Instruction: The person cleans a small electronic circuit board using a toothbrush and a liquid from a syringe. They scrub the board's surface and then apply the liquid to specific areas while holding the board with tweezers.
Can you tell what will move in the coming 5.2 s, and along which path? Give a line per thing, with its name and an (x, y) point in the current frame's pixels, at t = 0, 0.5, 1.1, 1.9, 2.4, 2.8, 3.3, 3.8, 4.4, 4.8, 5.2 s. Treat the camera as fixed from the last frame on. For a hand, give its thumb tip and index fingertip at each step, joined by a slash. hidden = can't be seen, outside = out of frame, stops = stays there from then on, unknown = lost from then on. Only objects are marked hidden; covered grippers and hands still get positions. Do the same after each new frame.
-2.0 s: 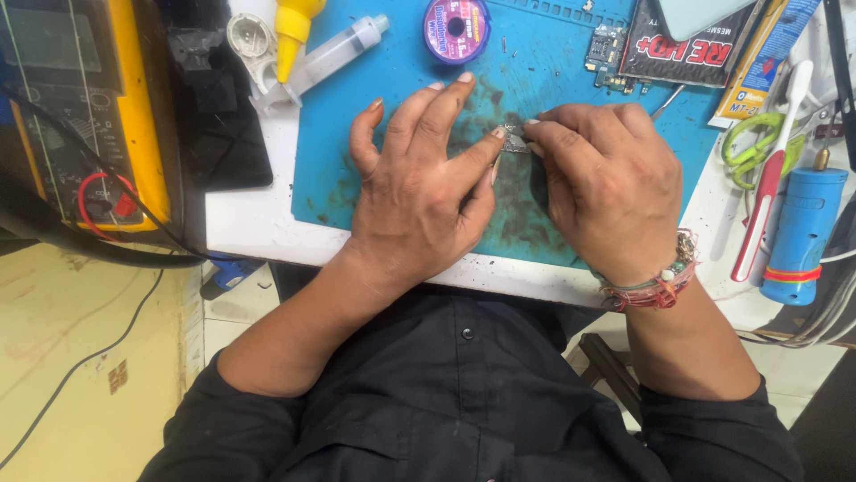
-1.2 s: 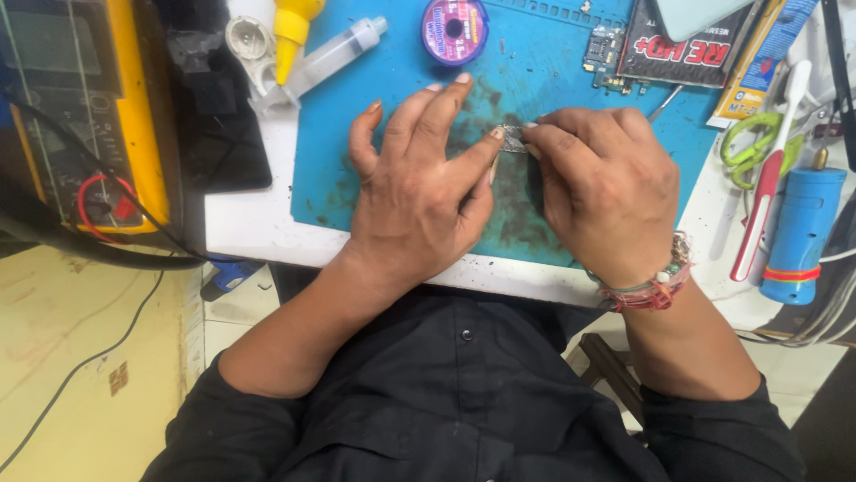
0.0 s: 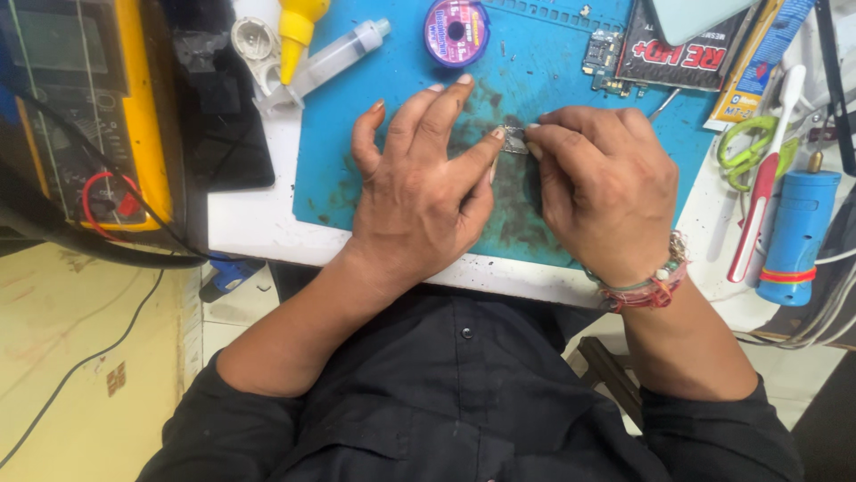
small narrow circuit board: (515, 141) (514, 140) (514, 138) (511, 151) (524, 148) (558, 86) (569, 93) (534, 140) (529, 158) (536, 154) (529, 152)
pink utility knife: hidden hidden hidden hidden hidden (650, 133) (670, 141) (612, 162) (620, 142) (601, 76) (645, 81)
left hand: (486, 179)/(498, 137) (488, 178)/(497, 137) (487, 177)/(498, 134) (494, 189)/(486, 177) (495, 190)/(489, 168) (522, 218)/(525, 171) (538, 191)/(500, 87) (531, 219)/(505, 119) (528, 218)/(518, 162) (520, 225)/(514, 169) (532, 219)/(526, 155)
right hand: (542, 146)/(537, 140) (536, 141)/(535, 136) (536, 157)/(527, 141) (511, 190)/(517, 173) (538, 172)/(561, 115) (586, 120)/(609, 97) (595, 124)/(628, 119) (553, 167)/(571, 150) (569, 121)/(585, 112) (546, 90)/(606, 93) (619, 75)/(624, 51)

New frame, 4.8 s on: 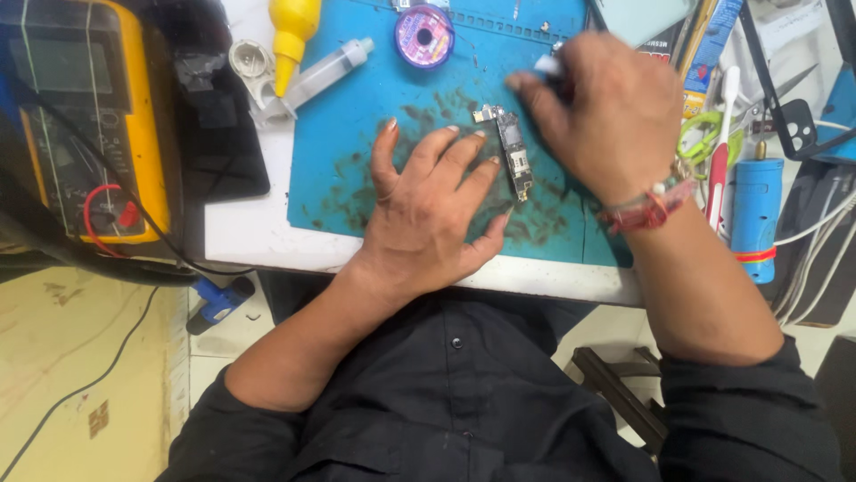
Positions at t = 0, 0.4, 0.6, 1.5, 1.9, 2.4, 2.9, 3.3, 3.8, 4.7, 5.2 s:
small narrow circuit board: (512, 151) (505, 150) (504, 133) (500, 143) stops
pink utility knife: (564, 78) (602, 76) (567, 115) (553, 128) hidden hidden hidden hidden hidden hidden hidden
left hand: (503, 218)/(493, 166) (514, 212)/(503, 152) (495, 192)/(493, 133) (502, 204)/(486, 156) (502, 202)/(487, 138) (493, 199)/(488, 148) stops
right hand: (517, 93)/(570, 92) (579, 73)/(580, 51) (575, 107)/(560, 90) (532, 127)/(535, 121) (529, 130)/(531, 124) (527, 125)/(529, 121) (525, 127)/(524, 118) (527, 126)/(525, 119) (525, 125)/(526, 120) (525, 133)/(524, 124) (528, 139)/(526, 134)

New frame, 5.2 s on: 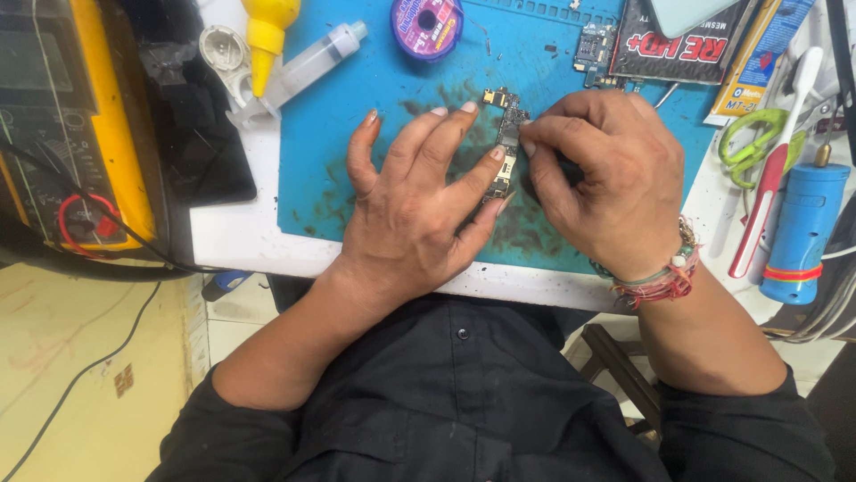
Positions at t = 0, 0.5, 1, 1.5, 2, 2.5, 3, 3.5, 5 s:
right hand: (540, 145)/(537, 140) (538, 148)/(534, 143) (533, 148)/(532, 145) (536, 149)/(534, 141) (534, 149)/(533, 146) (532, 149)/(532, 145) (536, 152)/(534, 145) (505, 199)/(504, 181) (546, 140)/(545, 133)

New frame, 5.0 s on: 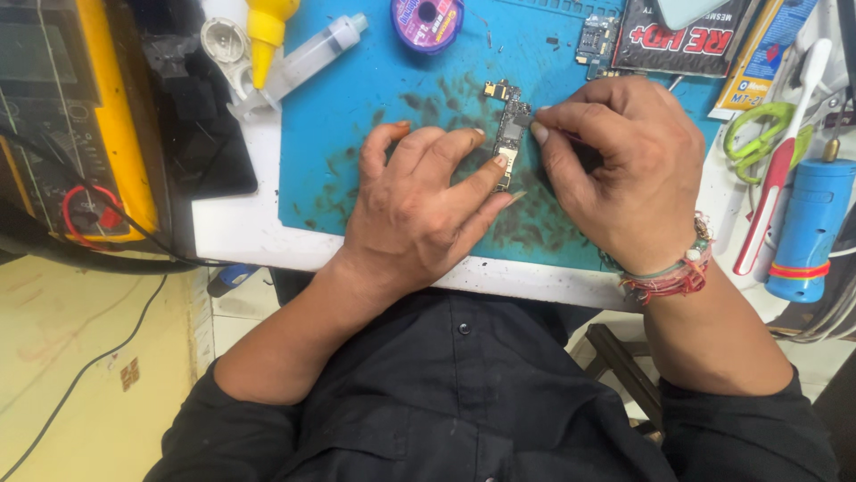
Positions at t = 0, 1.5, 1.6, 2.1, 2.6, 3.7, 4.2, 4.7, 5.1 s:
pink utility knife: (575, 139) hidden hidden hidden hidden (608, 92) (604, 100) (623, 134) (607, 121)
clear plastic syringe: (302, 63) (302, 63) (302, 63) (302, 63) (302, 63) (302, 63) (302, 63) (334, 49) (308, 46)
left hand: (505, 199)/(497, 160) (502, 199)/(498, 160) (502, 199)/(497, 160) (502, 198)/(496, 161) (500, 196)/(495, 156) (501, 200)/(493, 155) (502, 204)/(500, 162) (344, 101)/(311, 50) (313, 86)/(282, 35)
right hand: (550, 135)/(549, 127) (537, 134)/(539, 120) (538, 131)/(540, 117) (536, 133)/(537, 119) (538, 131)/(539, 121) (593, 89)/(593, 78) (567, 97)/(581, 83) (623, 104)/(792, 20) (573, 106)/(588, 76)

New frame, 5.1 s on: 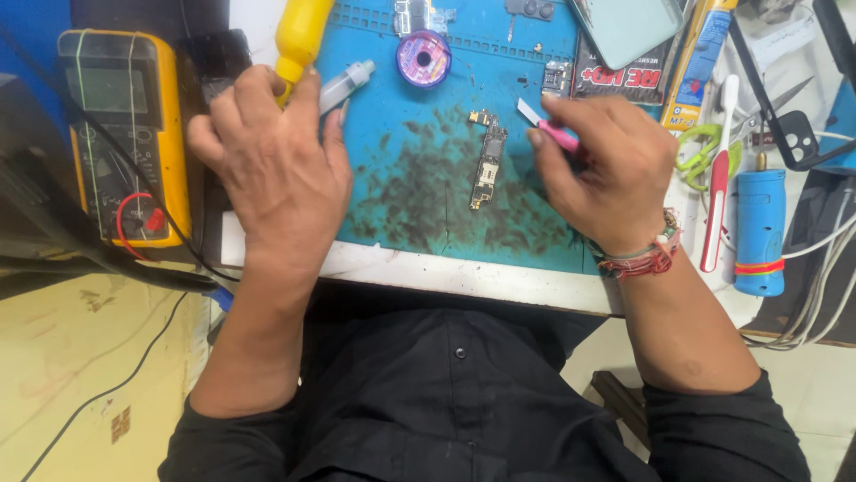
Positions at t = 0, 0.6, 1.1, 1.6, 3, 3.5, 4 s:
pink utility knife: (568, 142) (568, 97) (570, 120) (581, 133) (604, 162) stops
clear plastic syringe: (332, 94) (417, 146) (428, 174) (435, 179) (427, 189) stops
left hand: (333, 125)/(312, 87) (417, 161)/(408, 124) (443, 182)/(426, 145) (453, 192)/(435, 158) (417, 169)/(428, 171) (412, 166)/(427, 171) (411, 164)/(426, 171)
right hand: (541, 133)/(548, 107) (532, 129)/(544, 107) (541, 141)/(567, 166) (542, 140)/(594, 128) (538, 172)/(535, 142) stops

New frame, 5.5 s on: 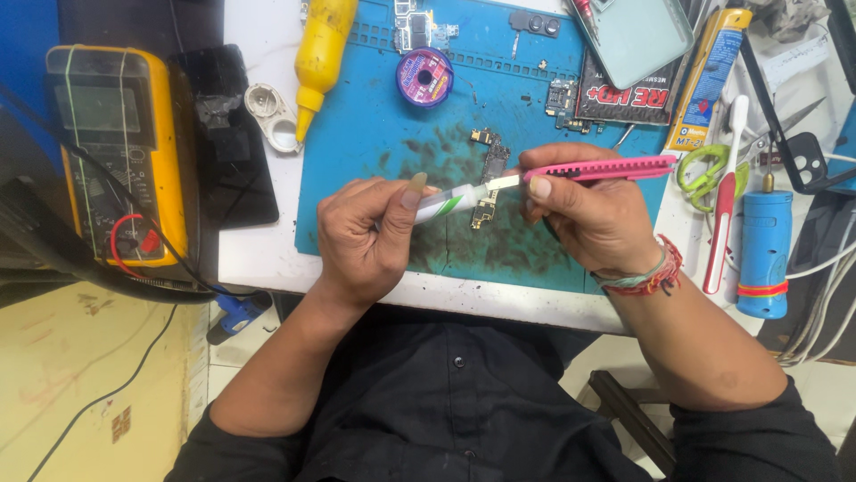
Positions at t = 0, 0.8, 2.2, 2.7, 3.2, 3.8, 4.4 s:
pink utility knife: (593, 170) (646, 173) (512, 181) (508, 171) (509, 169) (506, 180) (505, 168)
clear plastic syringe: (433, 206) (359, 114) (345, 130) stops
left hand: (417, 184)/(429, 188) (373, 150)/(340, 100) (488, 226)/(482, 194) stops
right hand: (544, 186)/(531, 160) (754, 259)/(613, 86) (523, 199)/(509, 181) (520, 187)/(508, 174) (525, 185)/(509, 172) (526, 195)/(509, 179) (524, 184)/(507, 169)

